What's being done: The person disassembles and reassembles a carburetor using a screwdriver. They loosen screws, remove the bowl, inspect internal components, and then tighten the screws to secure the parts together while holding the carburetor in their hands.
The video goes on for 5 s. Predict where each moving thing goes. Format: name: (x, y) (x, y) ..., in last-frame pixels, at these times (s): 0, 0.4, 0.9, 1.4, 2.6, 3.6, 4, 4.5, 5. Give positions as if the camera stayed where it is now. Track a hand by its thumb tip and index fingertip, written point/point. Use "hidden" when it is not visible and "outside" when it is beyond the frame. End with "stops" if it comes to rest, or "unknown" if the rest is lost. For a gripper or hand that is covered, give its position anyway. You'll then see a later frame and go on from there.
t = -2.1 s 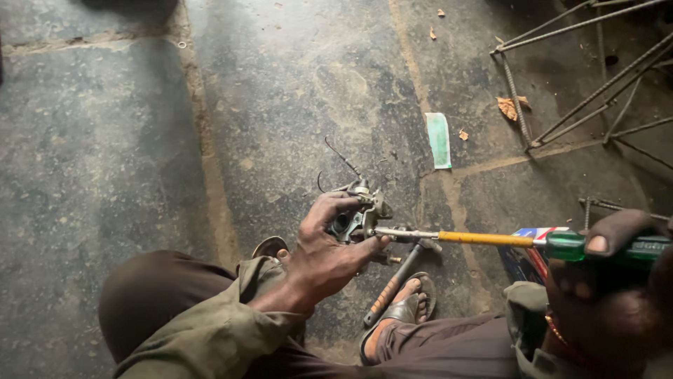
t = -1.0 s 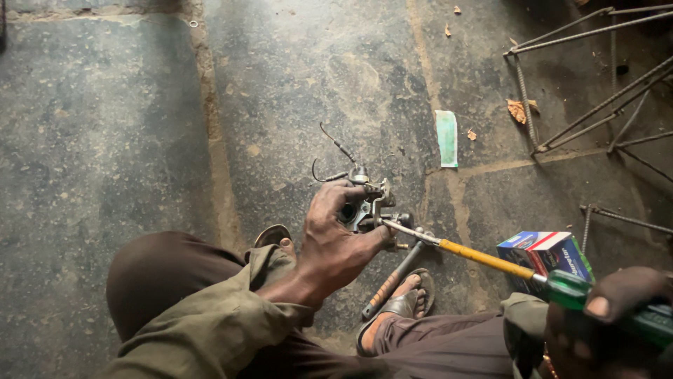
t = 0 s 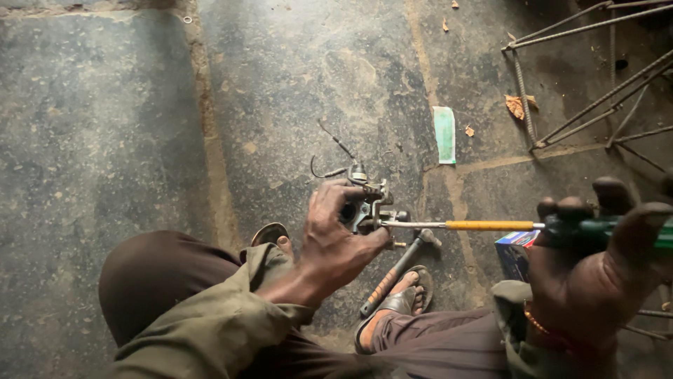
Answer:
metal carburetor: (361, 207) (374, 209) (356, 205) (295, 190) (287, 192) (281, 198) (275, 195) (279, 193) (298, 203)
green and yellow screwdriver: (526, 225) (538, 241) (519, 241) (421, 239) (382, 256) (372, 269) (385, 246) (378, 257) (386, 261)
small metal lever with hooked springs: (377, 203) (391, 205) (372, 202) (308, 176) (298, 181) (294, 188) (290, 188) (294, 187) (313, 198)
left hand: (383, 226)/(366, 201) (392, 230)/(377, 197) (372, 226)/(362, 196) (306, 214)/(297, 173) (292, 207)/(294, 178) (284, 218)/(290, 185) (281, 216)/(289, 184) (284, 219)/(288, 178) (300, 225)/(308, 190)
right hand: (667, 228)/(639, 200) outside/(651, 255) outside/(621, 277) (480, 257)/(451, 254) (413, 247)/(392, 256) (401, 270)/(372, 288) (396, 266)/(401, 237) (401, 272)/(387, 269) (378, 276)/(375, 250)

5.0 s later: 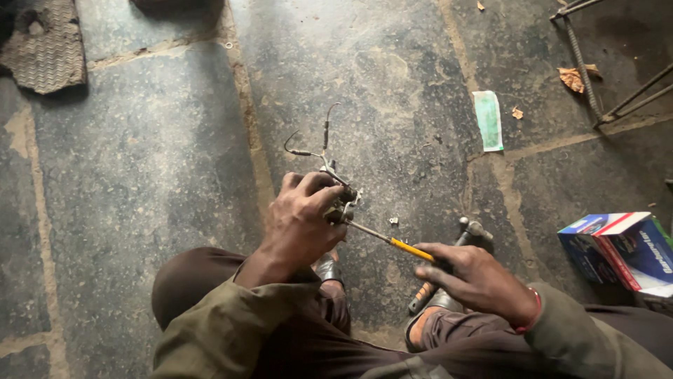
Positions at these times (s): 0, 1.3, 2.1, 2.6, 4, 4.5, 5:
metal carburetor: (336, 203) (381, 255) (377, 244) (372, 237) (374, 223) stops
green and yellow screwdriver: (429, 257) (430, 248) (418, 222) (429, 216) (437, 214) (443, 210) (434, 216)
small metal lever with hooked springs: (350, 198) (395, 236) (396, 220) (396, 213) (398, 209) stops
left hand: (340, 224)/(345, 190) (401, 263)/(396, 236) (403, 246)/(397, 222) (393, 233)/(385, 210) (402, 243)/(385, 204) (404, 244)/(386, 205) (394, 240)/(382, 207)
right hand: (422, 272)/(417, 246) (401, 244)/(402, 257) (397, 225)/(397, 236) (406, 224)/(394, 221) (408, 226)/(406, 223) (413, 229)/(409, 212) (402, 229)/(399, 229)

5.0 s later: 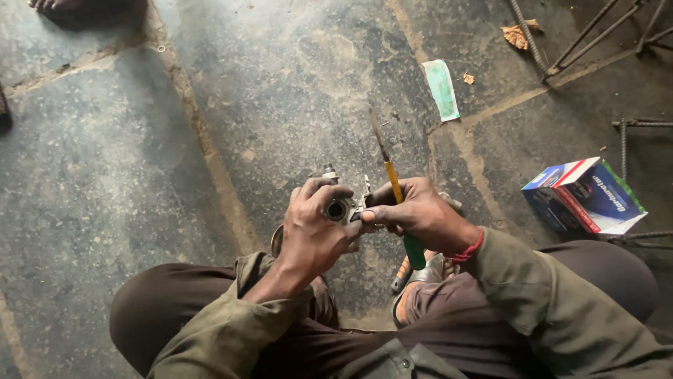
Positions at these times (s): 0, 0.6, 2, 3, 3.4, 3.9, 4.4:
metal carburetor: (340, 210) (337, 204) (327, 205) (430, 88) (401, 106) (305, 79) (261, 123)
green and yellow screwdriver: (397, 195) (399, 189) (376, 212) (559, 155) (478, 161) (449, 154) (437, 221)
small metal lever with hooked springs: (366, 196) (364, 193) hidden (374, 217) stops
left hand: (363, 226)/(346, 194) (365, 224)/(343, 191) (331, 208)/(331, 171) (396, 129)/(336, 13) (436, 122)/(400, 55) (282, 73)/(305, 42) (294, 119)/(268, 112)
right hand: (367, 214)/(367, 213) (368, 206)/(364, 206) (352, 226)/(364, 217) (524, 134)/(464, 140) (434, 172)/(425, 151) (440, 201)/(446, 192) (457, 253)/(439, 222)

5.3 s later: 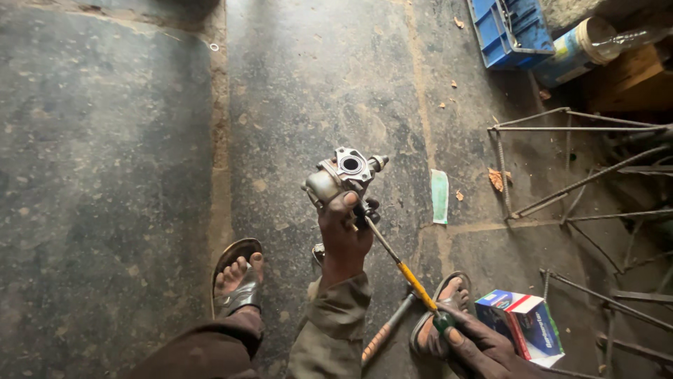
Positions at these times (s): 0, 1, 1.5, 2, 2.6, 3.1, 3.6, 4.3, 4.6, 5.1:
metal carburetor: (342, 181) (350, 183) (354, 182) (353, 177) (354, 177) (337, 175) (346, 177) (390, 196) (399, 201) (403, 204)
green and yellow screwdriver: (430, 303) (440, 314) (442, 315) (445, 294) (436, 311) (443, 287) (438, 293) (433, 318) (425, 321) (424, 339)
left hand: (370, 196)/(357, 182) (375, 198)/(371, 197) (375, 207)/(348, 154) (382, 199)/(348, 151) (382, 200)/(348, 151) (360, 187)/(338, 164) (372, 188)/(348, 160) (418, 221)/(395, 171) (425, 229)/(404, 177) (431, 231)/(411, 183)
right hand: (446, 332)/(431, 304) (467, 330)/(432, 327) (461, 341)/(439, 330) (443, 316)/(455, 289) (456, 327)/(424, 334) (491, 311)/(469, 286) (443, 332)/(453, 297) (421, 322)/(421, 324) (422, 318)/(417, 325) (426, 309)/(408, 314)

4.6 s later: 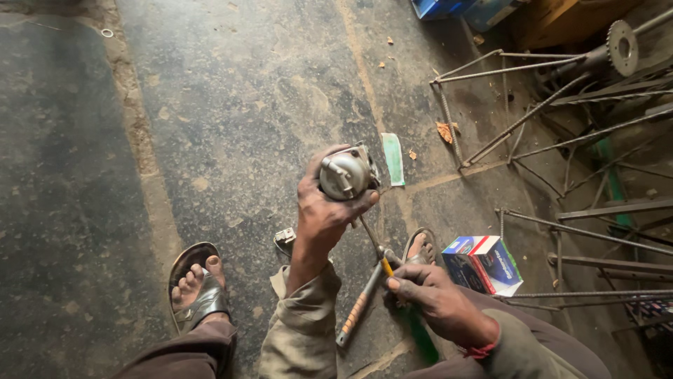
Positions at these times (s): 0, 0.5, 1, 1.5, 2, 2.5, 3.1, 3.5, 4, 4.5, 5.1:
metal carburetor: (348, 174) (354, 176) (367, 181) (371, 182) (370, 185) (359, 180) (362, 182) (371, 192) (379, 185) (370, 177) (388, 190)
green and yellow screwdriver: (395, 284) (397, 301) (406, 300) (416, 297) (413, 301) (418, 299) (416, 302) (419, 311) (431, 273) (436, 247) (445, 233)
left hand: (379, 197)/(350, 148) (385, 198)/(358, 153) (363, 185)/(368, 152) (378, 188)/(373, 158) (379, 188)/(373, 160) (342, 176)/(357, 151) (349, 187)/(358, 156) (354, 207)/(372, 157) (396, 210)/(373, 157) (392, 172)/(356, 158) (393, 180)/(383, 173)
right hand: (392, 282)/(389, 290) (395, 273)/(379, 282) (394, 269)/(386, 276) (398, 273)/(402, 268) (412, 265)/(389, 267) (410, 255)/(395, 254) (406, 255)/(388, 257) (409, 264)/(390, 272) (416, 252)/(410, 252) (419, 237)/(425, 232) (422, 217)/(419, 215)

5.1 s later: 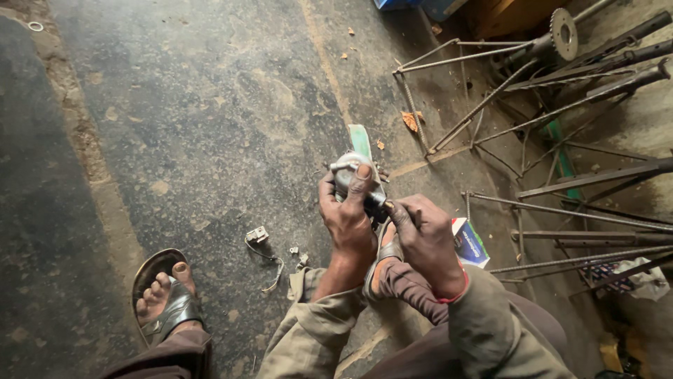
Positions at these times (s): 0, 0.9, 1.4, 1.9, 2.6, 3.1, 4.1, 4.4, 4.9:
metal carburetor: (357, 181) (365, 184) (360, 182) (360, 183) (363, 184) (354, 181) (361, 189) (360, 188) (319, 178)
green and yellow screwdriver: (415, 219) (417, 239) (413, 236) (414, 237) (414, 235) (404, 244) (411, 254) (419, 251) (372, 273)
left hand: (362, 170)/(351, 164) (338, 175)/(358, 170) (335, 172)/(349, 170) (334, 173)/(352, 165) (330, 171)/(356, 162) (316, 174)/(345, 165) (330, 176)/(355, 166) (332, 181)/(356, 165) (275, 172)/(303, 148)
right hand: (393, 206)/(390, 204) (399, 214)/(394, 207) (395, 210)/(391, 200) (394, 205)/(388, 205) (392, 208)/(388, 209) (385, 215)/(387, 207) (388, 229)/(395, 217) (401, 218)/(400, 218) (349, 226)/(348, 231)

